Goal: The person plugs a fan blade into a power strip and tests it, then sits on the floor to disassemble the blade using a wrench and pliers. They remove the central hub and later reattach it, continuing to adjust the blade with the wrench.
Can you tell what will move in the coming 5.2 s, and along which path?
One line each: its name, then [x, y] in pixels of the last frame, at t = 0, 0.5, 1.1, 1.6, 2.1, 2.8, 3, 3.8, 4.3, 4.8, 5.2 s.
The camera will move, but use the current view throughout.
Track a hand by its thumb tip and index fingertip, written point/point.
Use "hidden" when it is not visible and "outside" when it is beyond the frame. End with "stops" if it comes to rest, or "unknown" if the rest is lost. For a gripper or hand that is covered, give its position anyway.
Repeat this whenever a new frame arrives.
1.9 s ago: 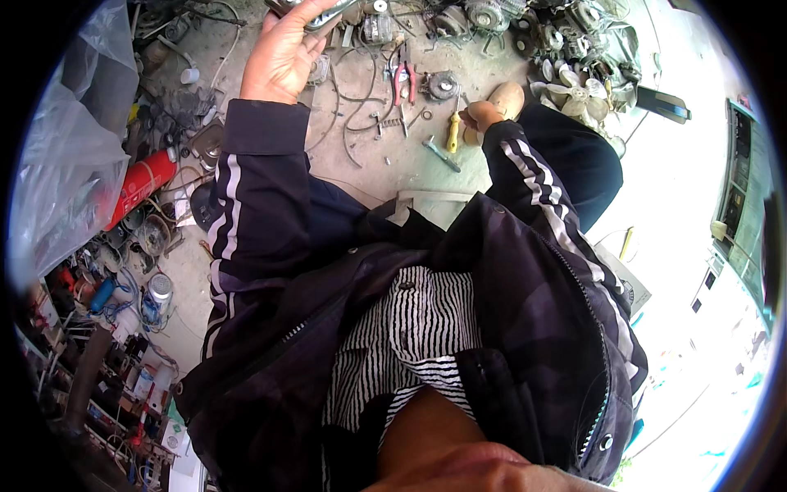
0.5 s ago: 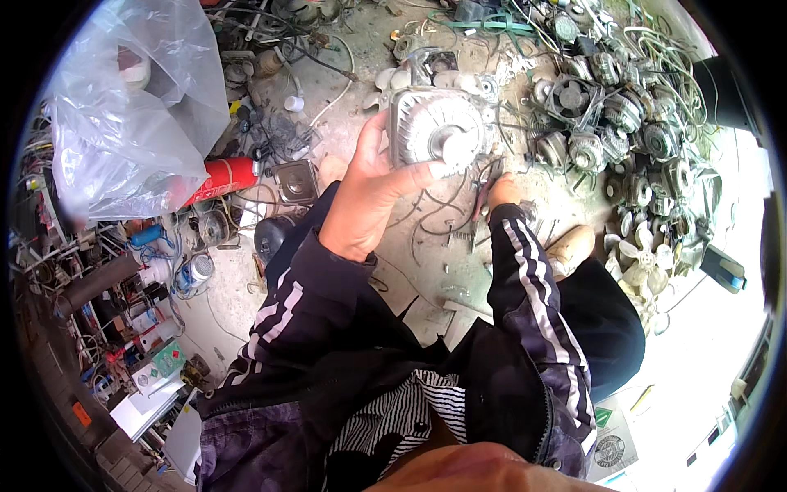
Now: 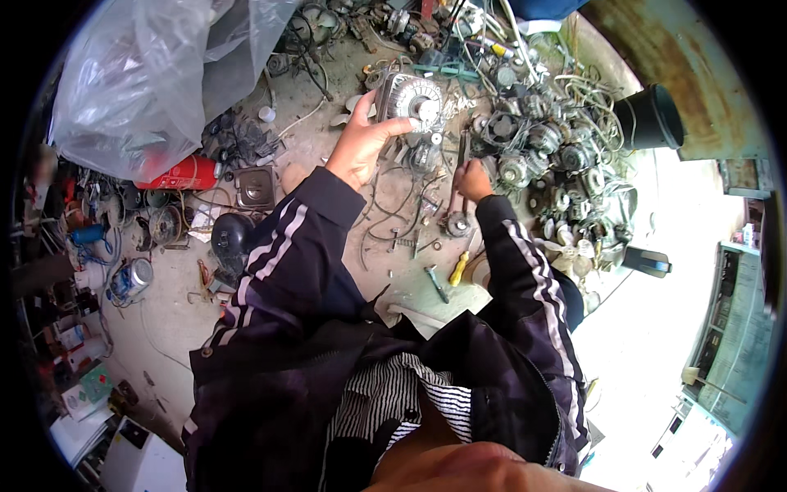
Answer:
silver square fan motor: [411, 105] [407, 94] [398, 91] [388, 91] [418, 132] [434, 143] [438, 147] [439, 155] [414, 178] [402, 196] [376, 161]
red-handled pliers: [462, 170] [495, 185] [468, 205] [485, 164] [496, 166] [496, 167] [494, 167] [488, 172] [452, 203] [437, 222] [436, 231]
left hand: [412, 125]/[389, 91] [404, 115]/[389, 91] [389, 105]/[385, 97] [361, 88]/[402, 100] [400, 127]/[420, 112] [431, 171]/[433, 119] [426, 169]/[439, 128] [423, 177]/[443, 140] [404, 196]/[422, 160] [393, 210]/[409, 177] [377, 179]/[379, 143]
right hand: [459, 167]/[467, 167] [496, 179]/[473, 162] [452, 195]/[446, 196] [469, 180]/[454, 175] [475, 192]/[473, 186] [480, 196]/[480, 193] [477, 192]/[477, 189] [474, 190]/[479, 184] [436, 213]/[434, 222] [420, 227]/[423, 246] [424, 234]/[422, 245]

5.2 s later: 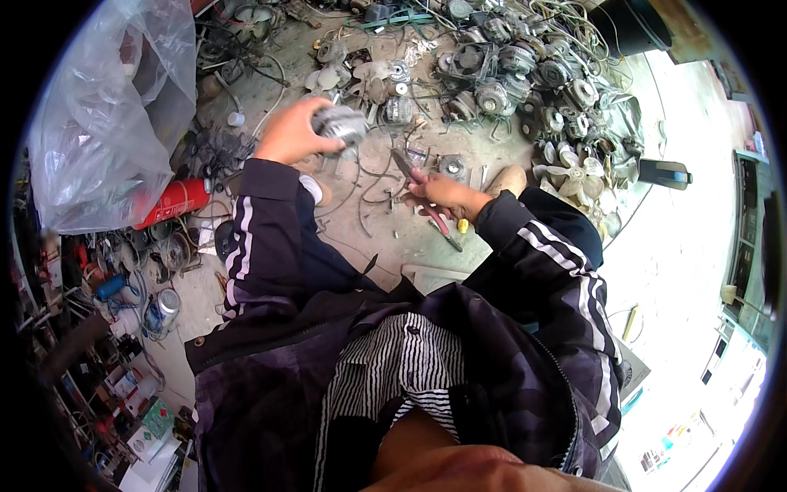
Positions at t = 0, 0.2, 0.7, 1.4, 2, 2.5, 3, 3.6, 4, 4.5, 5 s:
silver square fan motor: [341, 125] [308, 77] [374, 105] [457, 86] [385, 44] stops
red-handled pliers: [416, 180] [404, 180] [456, 139] [464, 87] [575, 60] [554, 52] [544, 58] [539, 63] [519, 74] [509, 78] [506, 86]
large five-bladed metal fan blade: [366, 76] [366, 76] [366, 76] [366, 76] [366, 76] [366, 76] [366, 76] [370, 85] [406, 161] stops
left hand: [337, 143]/[331, 108] [314, 84]/[285, 79] [367, 100]/[357, 110] [424, 75]/[427, 84] [382, 177]/[382, 178] [374, 99]/[381, 105] [372, 104]/[376, 103] [363, 100]/[363, 102] [423, 203]/[426, 214] [371, 161]/[365, 169] [384, 166]/[379, 169]
right hand: [409, 185]/[411, 198] [417, 194]/[417, 185] [487, 159]/[481, 153] [493, 117]/[481, 102] [572, 75]/[558, 63] [551, 64]/[538, 58] [546, 67]/[535, 57] [542, 68]/[531, 64] [533, 67]/[521, 62] [527, 65]/[513, 64] [527, 65]/[516, 65]

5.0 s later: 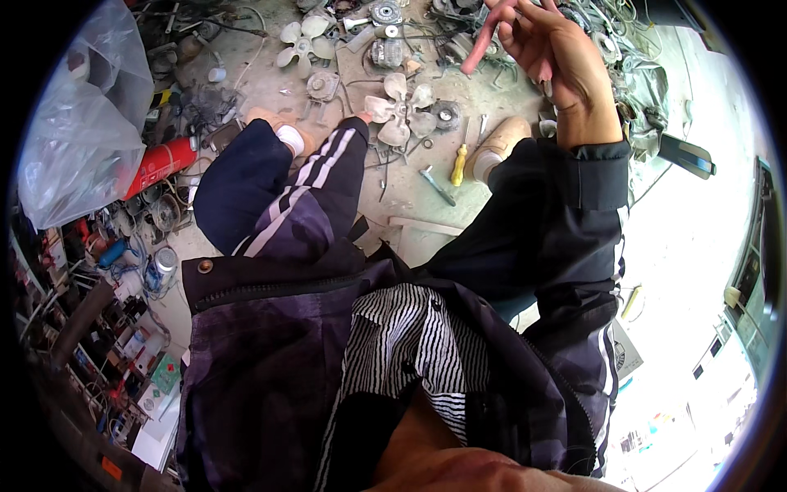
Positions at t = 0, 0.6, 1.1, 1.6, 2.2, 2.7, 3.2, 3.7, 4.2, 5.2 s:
red-handled pliers: [494, 22] [497, 28] [399, 73] [407, 78] [409, 67] [430, 72] [406, 93] [396, 97] [392, 97] [377, 54]
large five-bladed metal fan blade: [401, 108] [372, 70] [359, 36] [364, 51] [361, 32] [353, 27] [315, 12] [338, 7] [350, 6] outside
left hand: [373, 112]/[368, 115] [337, 70]/[328, 69] [315, 36]/[311, 33] [348, 46]/[346, 41] [320, 31]/[315, 31] [303, 26]/[302, 31] [274, 21]/[274, 25] [278, 17]/[282, 18] [283, 17]/[285, 16] [250, 16]/[250, 15]
right hand: outside [494, 13]/[488, 23] [409, 87]/[421, 90] [418, 91]/[428, 90] [405, 61]/[394, 73] [423, 81]/[421, 82] [402, 106]/[401, 107] [402, 99]/[394, 87] [399, 91]/[382, 89] [380, 51]/[365, 54]

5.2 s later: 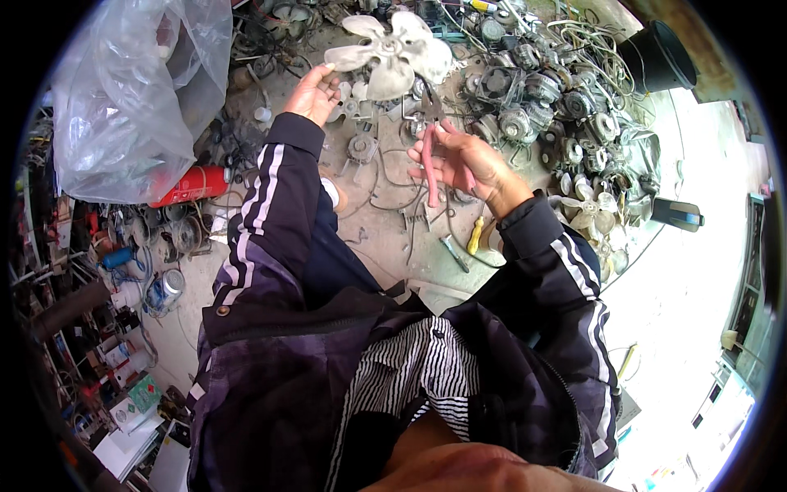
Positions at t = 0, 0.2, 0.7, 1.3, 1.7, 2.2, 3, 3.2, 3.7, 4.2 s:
red-handled pliers: [434, 129] [439, 135] [430, 156] [424, 157] [426, 153] [439, 136] [452, 132] [449, 130] [446, 128] [443, 137]
large five-bladed metal fan blade: [390, 49] [406, 58] [393, 69] [417, 79] [425, 83] [392, 55] [420, 95] [422, 91] [420, 91] [416, 88]
left hand: [327, 67]/[326, 66] [347, 67]/[346, 64] [345, 67]/[344, 68] [355, 76]/[358, 71] [362, 80]/[367, 73] [329, 69]/[326, 71] [391, 103]/[388, 136] [424, 112]/[433, 125] [426, 113]/[439, 121] [417, 108]/[427, 123]
right hand: [438, 127]/[424, 128] [442, 128]/[429, 128] [431, 157]/[427, 154] [430, 150]/[416, 155] [433, 144]/[410, 149] [447, 118]/[430, 127] [456, 114]/[443, 122] [456, 113]/[442, 120] [454, 114]/[440, 120] [447, 120]/[436, 129]

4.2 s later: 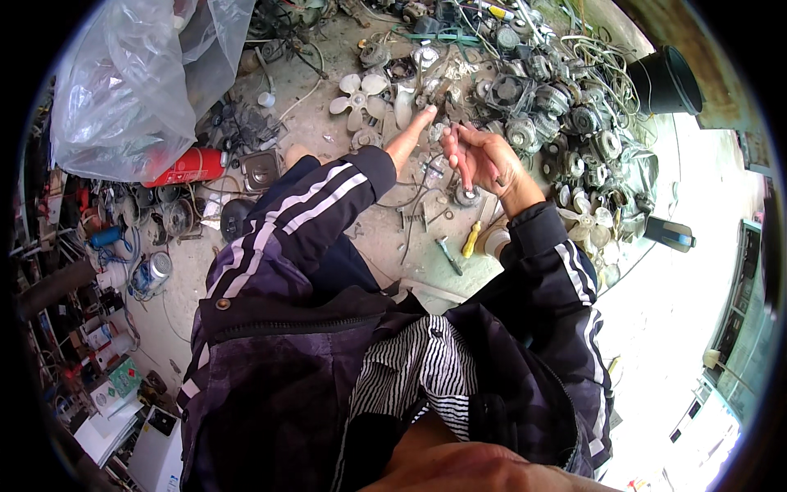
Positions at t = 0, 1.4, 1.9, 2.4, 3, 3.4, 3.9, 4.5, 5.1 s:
red-handled pliers: [457, 141] [457, 141] [463, 138] [466, 128] [459, 130] [461, 128] [465, 117] [485, 110] [462, 171]
large five-bladed metal fan blade: [433, 89] [418, 98] [425, 108] [424, 108] [417, 110] [415, 107] [420, 99] [412, 82] [379, 121]
left hand: [434, 110]/[438, 125] [411, 95]/[401, 101] [413, 104]/[409, 137] [441, 128]/[426, 139] [442, 120]/[428, 135] [444, 116]/[433, 124] [440, 116]/[432, 124] [418, 83]/[414, 90] [383, 65]/[382, 85]
right hand: [463, 125]/[451, 132] [462, 162]/[460, 152] [466, 146]/[478, 137] [469, 152]/[475, 134] [463, 137]/[473, 134] [466, 139]/[482, 136] [475, 129]/[489, 126] [470, 116]/[467, 107] [467, 190]/[469, 187]

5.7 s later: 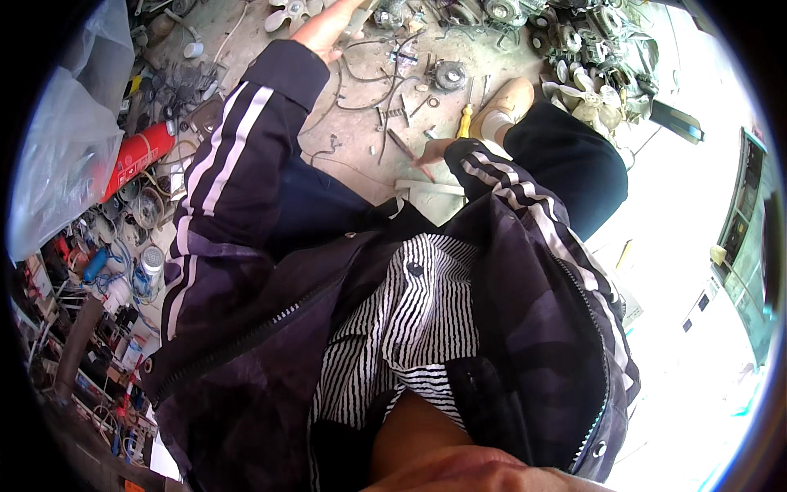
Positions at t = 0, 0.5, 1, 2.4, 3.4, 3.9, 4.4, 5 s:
large five-bladed metal fan blade: [369, 12] [397, 9] outside outside outside outside [437, 3] [444, 1]
small metal wrench: [483, 89] [483, 89] [485, 85] hidden hidden hidden outside outside
left hand: outside [382, 0]/[368, 15] outside outside [436, 32]/[368, 10] outside outside [432, 2]/outside
right hand: [413, 166]/[429, 160] [465, 109]/[469, 110] [483, 95]/[489, 95] [500, 2]/[502, 15] outside outside outside outside

